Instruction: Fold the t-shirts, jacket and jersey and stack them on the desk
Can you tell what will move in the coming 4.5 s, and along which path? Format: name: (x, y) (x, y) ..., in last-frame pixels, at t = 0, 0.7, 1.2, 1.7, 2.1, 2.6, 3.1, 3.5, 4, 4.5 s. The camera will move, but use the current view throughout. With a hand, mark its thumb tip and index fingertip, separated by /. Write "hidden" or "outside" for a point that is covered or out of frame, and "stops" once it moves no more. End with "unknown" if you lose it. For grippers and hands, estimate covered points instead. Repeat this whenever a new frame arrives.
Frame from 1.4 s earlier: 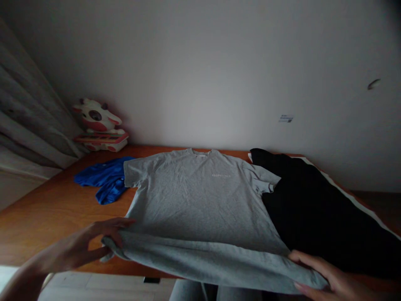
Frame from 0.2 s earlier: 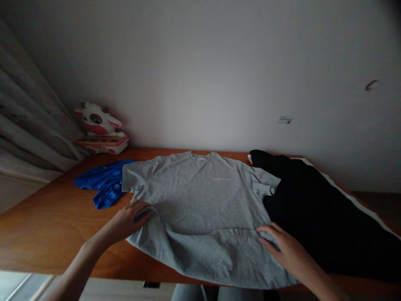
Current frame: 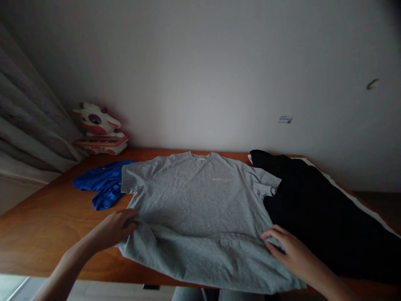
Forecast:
grey t-shirt: (200, 212) (201, 214) (200, 210) (196, 206) (199, 203) (194, 206) (192, 206) (191, 205) (191, 202) (193, 200)
right hand: (265, 240)/(260, 240) (262, 182)/(270, 191) (275, 179)/(278, 177) (274, 180)/(280, 181) (250, 178)/(255, 164) (252, 202)/(246, 189) (257, 202)/(250, 197) (245, 179)/(244, 181) (241, 182)/(239, 181) (242, 182)/(239, 181)

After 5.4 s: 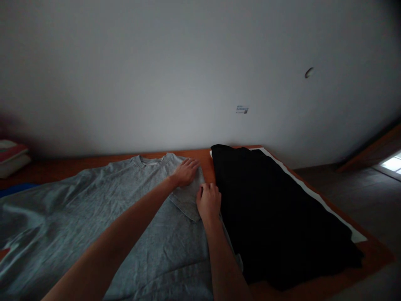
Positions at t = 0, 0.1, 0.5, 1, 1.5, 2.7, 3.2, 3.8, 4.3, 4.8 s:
grey t-shirt: (125, 232) (124, 233) (127, 235) (129, 238) (128, 245) (101, 252) (101, 252) (114, 251) (123, 246) (125, 241)
left hand: (199, 174)/(202, 168) (198, 175)/(201, 168) (183, 173)/(180, 174) (195, 188)/(197, 176) (171, 211)/(174, 194) (93, 206)/(101, 201) outside (14, 207)/(9, 205) (76, 221)/(84, 197) (65, 237)/(81, 222)
right hand: (202, 189)/(200, 187) (203, 189)/(200, 187) (203, 189)/(201, 187) (203, 189)/(201, 186) (203, 189)/(202, 187) (150, 195)/(160, 185) (140, 205)/(141, 202) (143, 205)/(142, 205) (144, 206)/(142, 205) (143, 200)/(144, 198)

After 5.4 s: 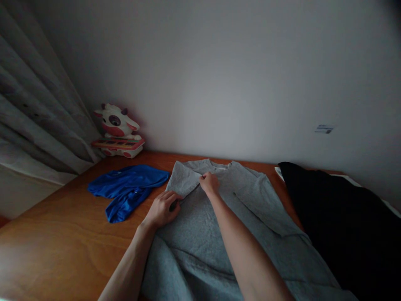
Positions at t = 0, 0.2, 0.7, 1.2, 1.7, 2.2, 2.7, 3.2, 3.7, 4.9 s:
grey t-shirt: (216, 226) (218, 228) (218, 227) (218, 229) (222, 229) stops
left hand: (178, 202)/(184, 201) (177, 204)/(182, 201) (180, 204)/(182, 200) (179, 210)/(186, 198) (178, 199)/(181, 191) (191, 181)/(193, 175) (201, 178)/(192, 168) (205, 180)/(194, 169) (207, 180)/(194, 169) (191, 205)/(189, 192)
right hand: (203, 177)/(203, 178) (206, 175)/(208, 174) (207, 182)/(208, 179) (209, 184)/(206, 181) (195, 208)/(196, 196) (196, 207)/(197, 195) (196, 207)/(197, 194) (204, 199)/(208, 190) (253, 188)/(258, 182) (256, 183)/(258, 182)

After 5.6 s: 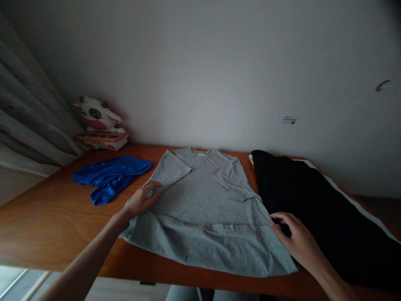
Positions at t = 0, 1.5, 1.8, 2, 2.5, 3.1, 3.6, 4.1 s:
grey t-shirt: (200, 209) (197, 211) (197, 211) (198, 212) (199, 215) (198, 225) (197, 220) (195, 202)
left hand: (160, 192)/(162, 188) (117, 213)/(107, 213) (127, 204)/(122, 207) (135, 203)/(120, 217) (122, 220)/(121, 210) (117, 240)/(117, 240) (113, 190)/(112, 195) (124, 193)/(121, 197)
right hand: (271, 223)/(271, 218) (282, 223)/(276, 214) (275, 222)/(271, 213) (272, 219)/(269, 213) (289, 232)/(281, 218) (287, 269)/(283, 255) unknown

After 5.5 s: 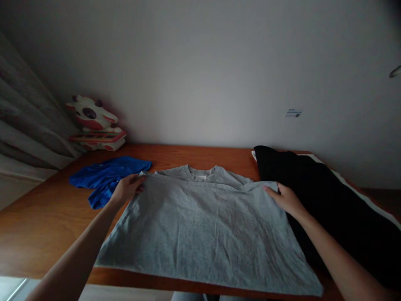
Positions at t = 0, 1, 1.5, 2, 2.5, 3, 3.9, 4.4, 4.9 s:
grey t-shirt: (204, 224) (204, 201) (200, 201) (198, 231) stops
left hand: (146, 173)/(142, 177) (164, 177)/(165, 171) (122, 234)/(138, 228) (116, 260)/(126, 251) (181, 191)/(183, 188) (185, 190)/(184, 179) (190, 191)/(190, 180) (163, 185)/(160, 175) (156, 181)/(151, 176)
right hand: (264, 187)/(264, 188) (242, 180)/(243, 174) (289, 251)/(265, 240) (273, 269)/(268, 264) (223, 194)/(220, 189) (225, 193)/(223, 183) (209, 191)/(208, 182) (235, 189)/(241, 179) (247, 186)/(252, 182)

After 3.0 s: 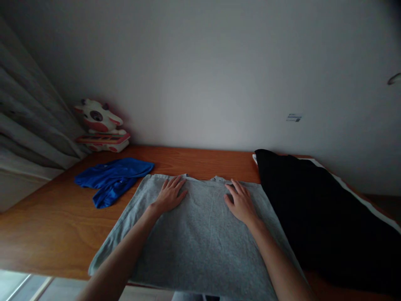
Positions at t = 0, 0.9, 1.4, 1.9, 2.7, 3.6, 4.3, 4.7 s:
grey t-shirt: (200, 230) (200, 230) (200, 229) (199, 229) (207, 228) (338, 212) (334, 221) (334, 221)
left hand: (186, 191)/(186, 181) (191, 192)/(191, 182) (166, 186)/(163, 177) (159, 182)/(153, 178) unknown
right hand: (226, 195)/(224, 185) (210, 193)/(209, 184) (236, 191)/(242, 182) (247, 189)/(253, 185) (253, 199)/(252, 197) unknown

